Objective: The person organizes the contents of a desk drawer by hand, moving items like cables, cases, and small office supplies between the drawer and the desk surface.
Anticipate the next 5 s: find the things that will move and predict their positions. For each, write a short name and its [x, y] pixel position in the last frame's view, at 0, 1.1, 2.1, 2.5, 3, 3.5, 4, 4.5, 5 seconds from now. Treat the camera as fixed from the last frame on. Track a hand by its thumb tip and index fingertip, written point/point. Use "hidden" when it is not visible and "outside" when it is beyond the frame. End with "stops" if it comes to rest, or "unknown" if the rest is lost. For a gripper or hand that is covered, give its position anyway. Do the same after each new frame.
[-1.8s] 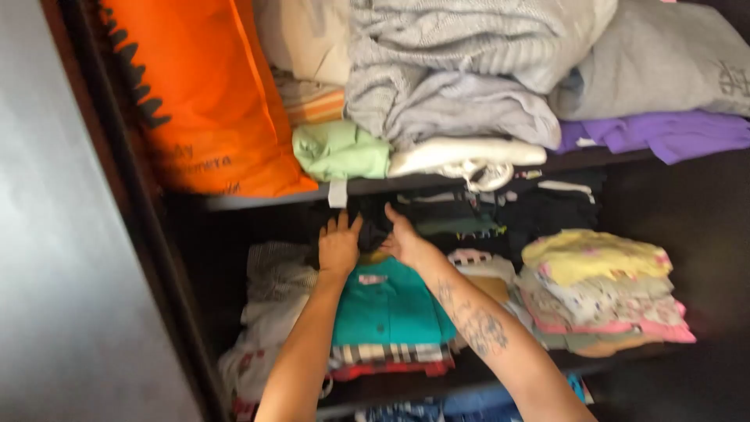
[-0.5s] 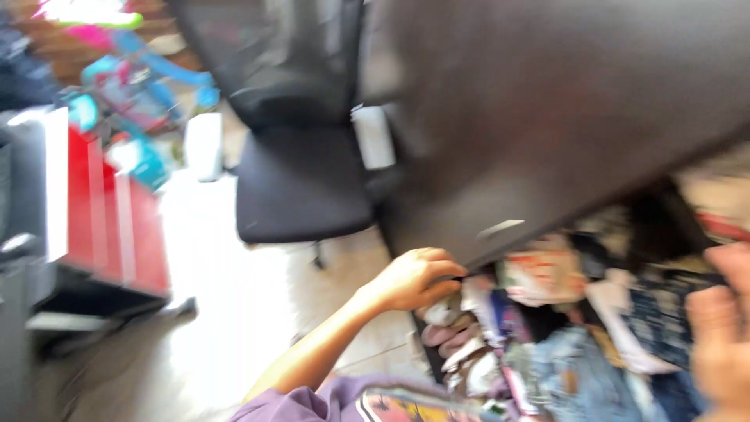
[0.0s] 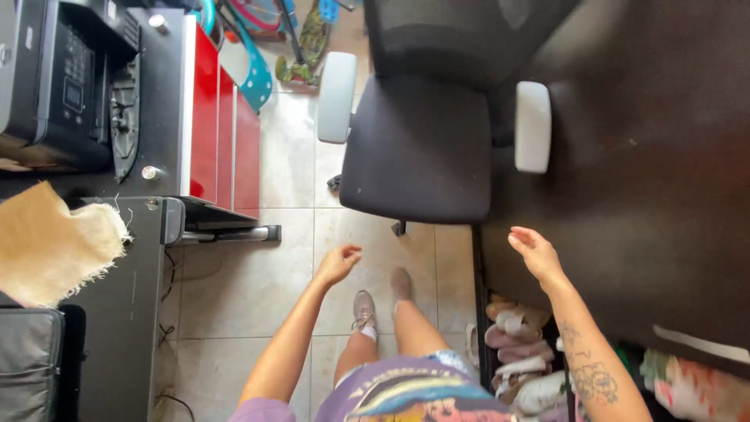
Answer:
black office chair: [420, 147] [419, 179] [398, 355] [396, 409] outside outside outside stops
left hand: [361, 255]/[362, 249] [348, 183]/[312, 164] [349, 370]/[325, 331] [387, 404]/[393, 352] outside outside outside [311, 299]/[311, 295] [287, 233]/[289, 234]
right hand: [509, 238]/[513, 229] [511, 197]/[554, 181] outside outside outside outside outside [396, 313]/[400, 301] [388, 188]/[389, 187]

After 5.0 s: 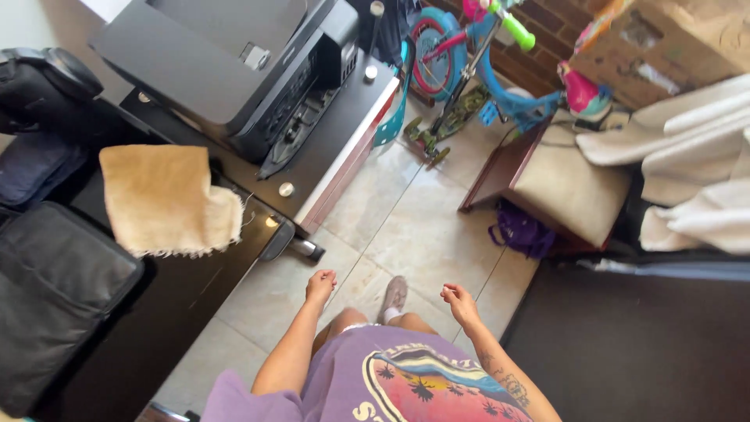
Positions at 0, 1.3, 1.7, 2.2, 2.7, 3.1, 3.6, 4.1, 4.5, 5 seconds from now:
red-fronted drawer: [349, 158] hidden hidden [370, 188] [383, 194] [383, 186] [387, 189] [378, 189] stops
small black screw: hidden hidden hidden hidden [322, 43] [333, 67] [333, 67] [300, 107] [274, 120] [224, 143]
left hand: [337, 270]/[336, 270] [326, 161]/[328, 152] [326, 170]/[326, 162] [353, 194]/[351, 187] [389, 232]/[389, 225] [390, 229]/[386, 248] [409, 240]/[409, 259] [410, 250]/[411, 258] [357, 232]/[354, 234] [268, 186]/[264, 183]
right hand: [443, 288]/[443, 286] [375, 77]/[381, 85] [396, 95]/[393, 80] [379, 77]/[380, 76] [344, 97]/[345, 90] [359, 117]/[361, 115] [409, 171]/[405, 167] [339, 152]/[344, 143] [331, 157]/[337, 146] [279, 185]/[284, 179]

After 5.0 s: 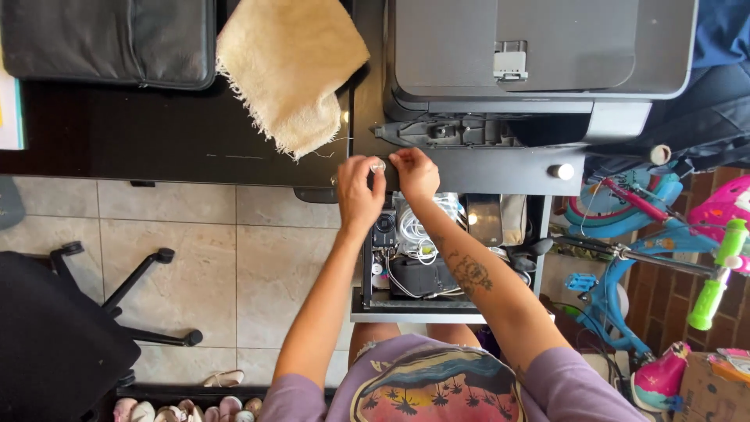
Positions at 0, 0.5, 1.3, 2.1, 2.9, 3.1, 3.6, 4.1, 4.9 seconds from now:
long black plastic cover: [459, 132] [462, 156] [322, 258] [169, 402] [255, 167] outside outside outside hidden
frayed beige cloth: [291, 70] [291, 70] [291, 70] [291, 70] [291, 70] [291, 70] [291, 70] [293, 47] [327, 161]
left hand: [379, 167]/[379, 162] [418, 160]/[420, 128] [274, 275]/[263, 275] [210, 390]/[199, 389] [160, 143]/[155, 135] outside outside [313, 18]/outside [311, 199]/[312, 194]
right hand: [390, 156]/[399, 156] [443, 162]/[439, 151] [368, 239]/[378, 216] [230, 391]/[238, 377] [342, 170]/[359, 150] outside outside outside [321, 309]/[323, 309]

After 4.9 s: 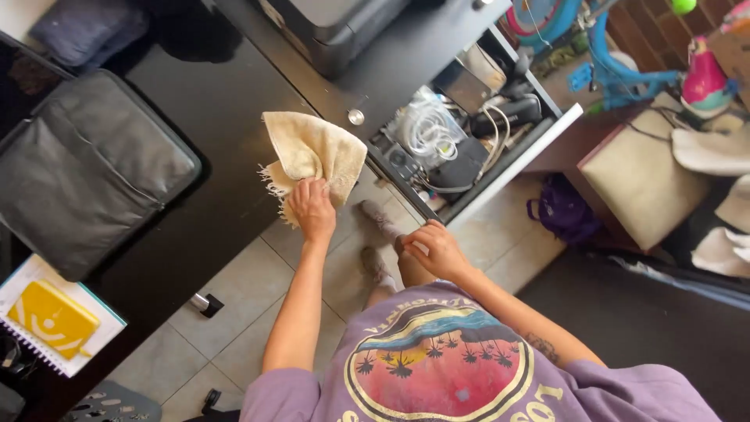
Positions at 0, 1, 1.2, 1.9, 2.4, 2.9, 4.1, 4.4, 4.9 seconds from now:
frayed beige cloth: [314, 158] [440, 176] [433, 174] stops
clear bag of coiled white cable: [427, 129] [424, 121] [445, 112] [336, 153] [237, 96] [211, 60] stops
black smartphone: [462, 88] [462, 88] [462, 88] [463, 95] [354, 134] [280, 116] [289, 128] stops
gray and beige pouch: [484, 68] [484, 68] [484, 68] [484, 68] [484, 68] [484, 68] [479, 94] [337, 125] [244, 135]
black glasses case: [506, 115] [506, 115] [506, 115] [506, 115] [506, 115] [506, 115] [506, 115] [508, 115] [497, 127]
left hand: [328, 187]/[325, 184] [441, 153]/[435, 158] [461, 123]/[406, 115] [333, 155]/[322, 166] [287, 118]/[253, 93] [258, 110]/[236, 93] [477, 102]/[464, 103] [335, 127]/[322, 138] [233, 134]/[230, 153]
right hand: [403, 246]/[405, 245] [445, 132]/[445, 116] [471, 120]/[472, 104] [466, 98]/[477, 93] [354, 131]/[353, 121] [293, 130]/[300, 107] [483, 97]/[488, 93] [467, 113]/[469, 92] [498, 145]/[492, 109]

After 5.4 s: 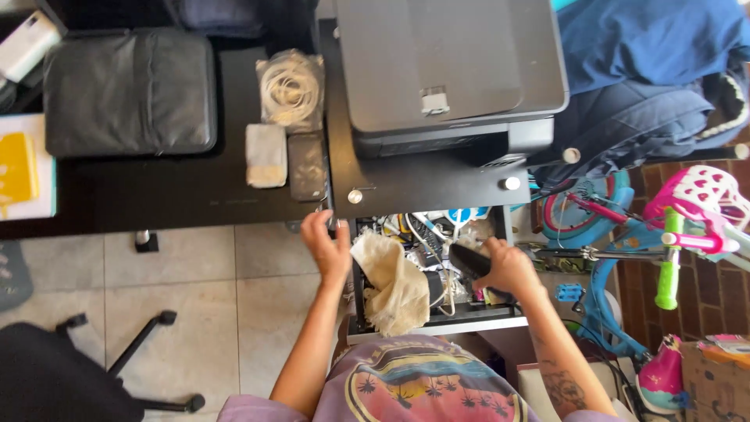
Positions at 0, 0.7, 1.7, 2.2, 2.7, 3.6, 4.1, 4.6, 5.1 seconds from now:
frayed beige cloth: [391, 284] [391, 284] [391, 284] [391, 284] [391, 284] [394, 271] [461, 303] [426, 167] [445, 174]
black glasses case: [475, 263] [296, 187] [236, 152] [234, 159] [238, 173] stops
white adapter with short cable: hidden [295, 166] [257, 101] [246, 107] [263, 93] stops
small black fabric piece: hidden hidden [290, 143] [302, 141] [294, 150] [240, 113] stops
black zippered camera case: [434, 287] hidden hidden hidden hidden [434, 277] [418, 290] [429, 285] [416, 289]
thick white cable: [431, 246] [431, 246] [431, 246] [431, 246] [431, 246] [431, 246] [431, 246] [431, 246] [447, 237]
left hand: [341, 221]/[331, 212] [291, 192]/[277, 180] [230, 152]/[211, 154] [226, 155]/[208, 154] [289, 174]/[255, 136] [413, 304]/[395, 264] [466, 306]/[465, 301] [429, 280]/[421, 269] [427, 309]/[422, 298]
right hand: [477, 291]/[487, 251] [281, 205]/[297, 171] [261, 103]/[274, 106] [262, 92]/[284, 97] [258, 136]/[269, 130] [424, 281]/[437, 266] [466, 313]/[457, 282] [452, 180]/[448, 154] [462, 267]/[471, 250]

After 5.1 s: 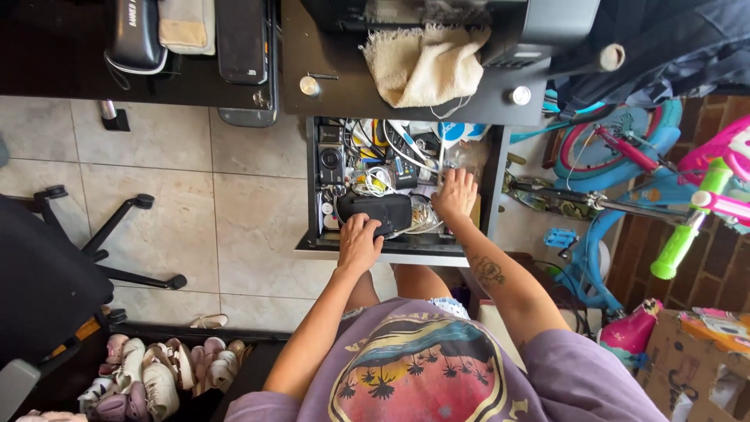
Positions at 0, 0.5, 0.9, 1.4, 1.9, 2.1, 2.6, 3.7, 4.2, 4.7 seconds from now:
thick white cable: [422, 158] [332, 165] [188, 97] outside outside outside outside stops
packet of blue round stickers: [461, 131] [461, 131] [461, 131] [461, 131] [461, 131] [461, 131] [461, 131] [438, 140] [406, 189] [379, 246]
left hand: [381, 237]/[378, 224] [399, 193]/[393, 173] [147, 82]/[146, 110] outside outside outside [328, 201]/[331, 191] [376, 203]/[375, 194] [408, 170]/[404, 165] [399, 226]/[394, 217]
right hand: [434, 196]/[448, 178] [393, 213]/[394, 213] [270, 100]/[288, 119] outside outside [192, 130]/[197, 128] [404, 184]/[421, 177] [447, 136]/[472, 130] [418, 188]/[425, 184] [412, 233]/[395, 198]

